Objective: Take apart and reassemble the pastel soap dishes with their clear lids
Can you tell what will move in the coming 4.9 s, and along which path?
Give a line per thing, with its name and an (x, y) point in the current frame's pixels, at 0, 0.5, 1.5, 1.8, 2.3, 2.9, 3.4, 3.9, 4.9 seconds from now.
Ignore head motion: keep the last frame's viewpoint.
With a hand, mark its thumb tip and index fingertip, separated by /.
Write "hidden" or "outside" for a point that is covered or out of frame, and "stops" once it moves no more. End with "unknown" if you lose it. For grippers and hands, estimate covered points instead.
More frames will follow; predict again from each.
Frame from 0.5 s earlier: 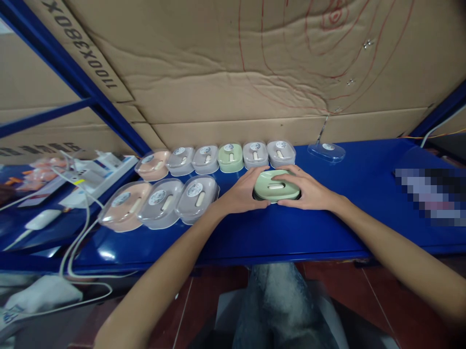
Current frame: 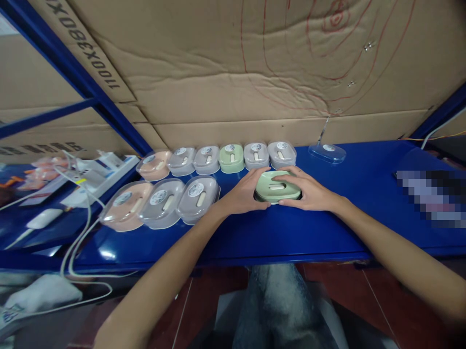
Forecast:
clear lid with sticker: (328, 152) (328, 152) (328, 152) (328, 152) (328, 152) (328, 152) (325, 157) (322, 161) (283, 182)
left hand: (270, 206)/(274, 169) (271, 207)/(275, 169) (272, 207)/(272, 166) (271, 207)/(275, 171) (274, 209)/(276, 174) (277, 206)/(276, 174) (277, 207)/(275, 175) (278, 207)/(275, 174) (281, 207)/(270, 163)
right hand: (278, 205)/(270, 182) (278, 204)/(270, 181) (278, 203)/(272, 182) (278, 206)/(272, 183) (278, 206)/(271, 184) (303, 160)/(303, 150) (314, 163)/(331, 151) (312, 167)/(325, 155) (289, 193)/(277, 171)

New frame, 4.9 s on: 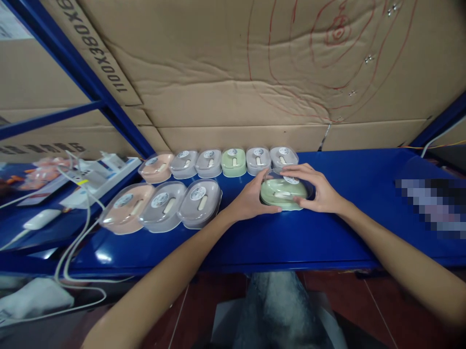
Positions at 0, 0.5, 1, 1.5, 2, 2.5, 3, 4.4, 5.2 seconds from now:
green soap dish: (282, 196) (283, 196) (283, 196) (283, 195) (283, 196) (284, 194) (284, 196) (237, 200) (236, 201)
clear lid with sticker: (287, 187) (285, 189) (284, 190) (284, 190) (284, 191) (284, 190) (284, 190) (237, 195) (236, 195)
lilac soap dish tray: (285, 159) (285, 159) (285, 159) (285, 159) (285, 159) (285, 159) (285, 159) (285, 159) (298, 168)
clear lid with sticker: (285, 155) (285, 155) (285, 155) (285, 155) (285, 155) (285, 155) (285, 155) (285, 155) (298, 162)
left hand: (284, 212)/(273, 168) (284, 212)/(274, 168) (284, 212)/(276, 176) (282, 211)/(276, 178) (284, 207)/(277, 176) (285, 210)/(280, 177) (284, 208)/(289, 186) (240, 220)/(241, 192) (243, 219)/(236, 197)
right hand: (292, 199)/(279, 176) (289, 202)/(275, 181) (288, 204)/(274, 185) (288, 204)/(274, 186) (288, 204)/(275, 186) (286, 207)/(277, 183) (290, 181)/(282, 173) (287, 188)/(285, 164) (294, 180)/(304, 160)

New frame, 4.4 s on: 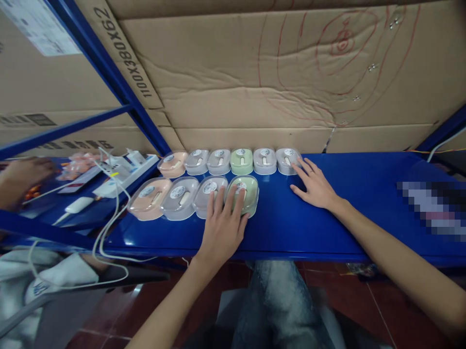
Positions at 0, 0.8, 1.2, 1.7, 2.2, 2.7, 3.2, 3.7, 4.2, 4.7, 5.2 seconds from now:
lilac soap dish tray: (288, 162) (301, 167) (308, 171) (308, 176) (307, 179) (307, 181) (307, 180) (307, 181) (307, 181) (306, 182) (307, 172)
clear lid with sticker: (288, 157) (302, 163) (309, 167) (307, 172) (307, 175) (308, 175) (332, 156) (326, 164) (331, 163) (340, 164) (340, 164)
left hand: (246, 212)/(248, 188) (249, 212)/(243, 192) (290, 209)/(286, 180) (316, 186)/(293, 158) (305, 193)/(290, 164) (306, 194)/(291, 163) (304, 193)/(291, 166) (304, 193)/(293, 167) (304, 194)/(293, 167) (303, 197)/(296, 170) (304, 196)/(290, 163)
right hand: (291, 187)/(290, 164) (298, 179)/(308, 161) (312, 183)/(315, 164) (308, 188)/(308, 169) (302, 190)/(300, 163) (301, 189)/(299, 166) (321, 158)/(329, 152) (316, 170)/(330, 159) (318, 165)/(323, 150) (297, 192)/(294, 175) (306, 173)/(306, 168)

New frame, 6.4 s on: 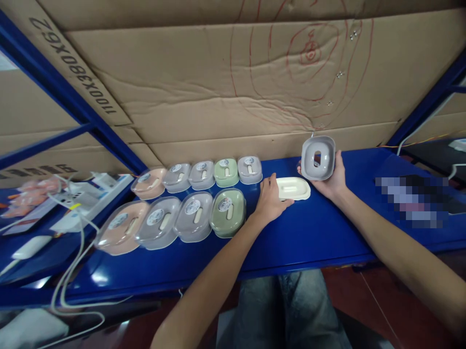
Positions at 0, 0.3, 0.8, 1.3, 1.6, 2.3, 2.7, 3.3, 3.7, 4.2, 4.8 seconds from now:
lilac soap dish tray: (318, 159) (314, 161) (312, 159) (305, 159) (294, 175) (291, 182) (290, 183) (292, 183) stops
left hand: (293, 201)/(278, 173) (293, 200)/(278, 174) (292, 198)/(277, 174) (291, 198)/(278, 173) (293, 201)/(274, 170) (279, 191)/(277, 169) (280, 193)/(279, 171) (284, 194)/(280, 171) (289, 197)/(280, 173) (290, 194)/(279, 173) (290, 191)/(278, 174)
right hand: (340, 146)/(311, 154) (337, 146)/(307, 156) (330, 147)/(307, 151) (307, 166)/(302, 160) (291, 185)/(292, 169) (288, 198)/(286, 174) (287, 199)/(284, 176) (288, 199)/(287, 171) (288, 200)/(284, 175) (310, 165)/(315, 151) (303, 179)/(309, 162)

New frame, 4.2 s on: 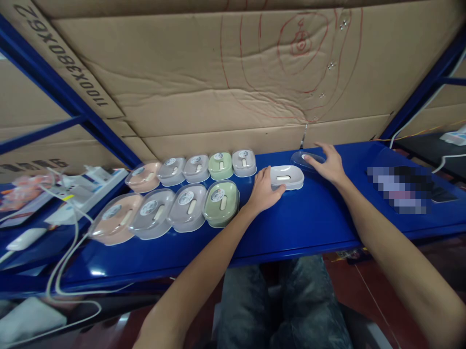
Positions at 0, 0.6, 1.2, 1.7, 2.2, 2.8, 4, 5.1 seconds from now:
green soap dish: (221, 205) (221, 205) (221, 205) (221, 205) (221, 205) (221, 205) (221, 205) (308, 176)
clear lid with sticker: (221, 200) (221, 200) (221, 200) (221, 200) (221, 200) (221, 200) (221, 200) (308, 171)
lilac soap dish tray: (286, 177) (286, 178) (286, 179) (288, 182) (288, 182) (288, 181) (238, 202) (329, 164)
clear lid with sticker: (306, 159) (304, 162) (300, 160) (286, 176) (286, 178) (287, 177) (225, 203) (333, 159)
pink lidded soap dish: (116, 219) (116, 219) (116, 219) (116, 219) (116, 219) (116, 219) (121, 215) (223, 206)
lilac lidded soap dish: (153, 214) (153, 214) (153, 214) (153, 214) (153, 214) (153, 214) (153, 214) (256, 195)
lilac lidded soap dish: (188, 208) (188, 208) (188, 208) (188, 208) (188, 208) (188, 208) (188, 208) (282, 184)
left hand: (283, 185)/(273, 166) (282, 183)/(272, 166) (287, 186)/(271, 164) (289, 192)/(273, 163) (287, 192)/(273, 164) (285, 190)/(273, 164) (133, 220)/(138, 200) (265, 211)/(255, 187)
right hand: (303, 158)/(309, 144) (296, 172)/(303, 156) (296, 166)/(294, 151) (284, 185)/(280, 166) (284, 188)/(280, 168) (283, 189)/(279, 168) (228, 215)/(241, 171) (315, 190)/(311, 169)

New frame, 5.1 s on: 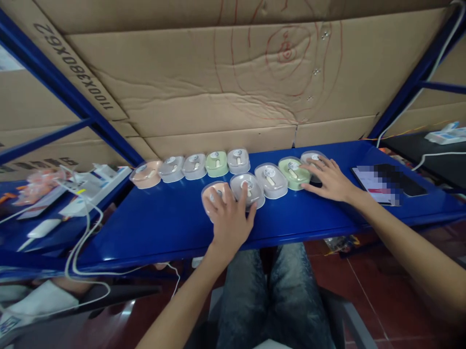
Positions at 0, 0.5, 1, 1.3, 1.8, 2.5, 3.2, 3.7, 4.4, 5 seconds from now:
green soap dish: (294, 174) (321, 156) (334, 151) (332, 149) stops
clear lid with sticker: (294, 169) (320, 152) (334, 146) (333, 145) stops
lilac soap dish tray: (314, 162) (337, 149) (351, 145) (351, 144) (353, 144) (348, 148) stops
clear lid with sticker: (314, 158) (337, 146) (351, 141) (351, 141) (353, 141) (348, 144) stops
pink lidded soap dish: (216, 199) (259, 181) (269, 161) (268, 158) stops
lilac lidded soap dish: (247, 190) (286, 171) (294, 158) (293, 156) (291, 155) (287, 155) stops
lilac lidded soap dish: (272, 180) (303, 162) (314, 153) stops
lilac soap dish: (239, 162) (239, 162) (239, 162) (239, 162) (239, 162) (241, 162) (249, 177) (253, 183) (255, 193) (249, 193)
clear lid with sticker: (239, 157) (239, 157) (239, 157) (239, 157) (239, 157) (240, 157) (249, 173) (254, 179) (254, 183) (281, 174)
left hand: (255, 205)/(246, 183) (298, 184)/(286, 166) (298, 166)/(293, 151) (295, 163)/(290, 149) (293, 162)/(290, 148) (245, 164)/(246, 155) (238, 170)/(245, 164) (251, 196)/(253, 166) (251, 206)/(248, 166) (243, 210)/(247, 184)
right hand: (302, 186)/(300, 167) (326, 158)/(327, 150) (336, 156)/(339, 145) (335, 156)/(337, 145) (328, 157)/(333, 141) (256, 178)/(250, 158) (243, 187)/(246, 167) (254, 195)/(247, 172) (255, 196)/(244, 176) (278, 185)/(273, 167)

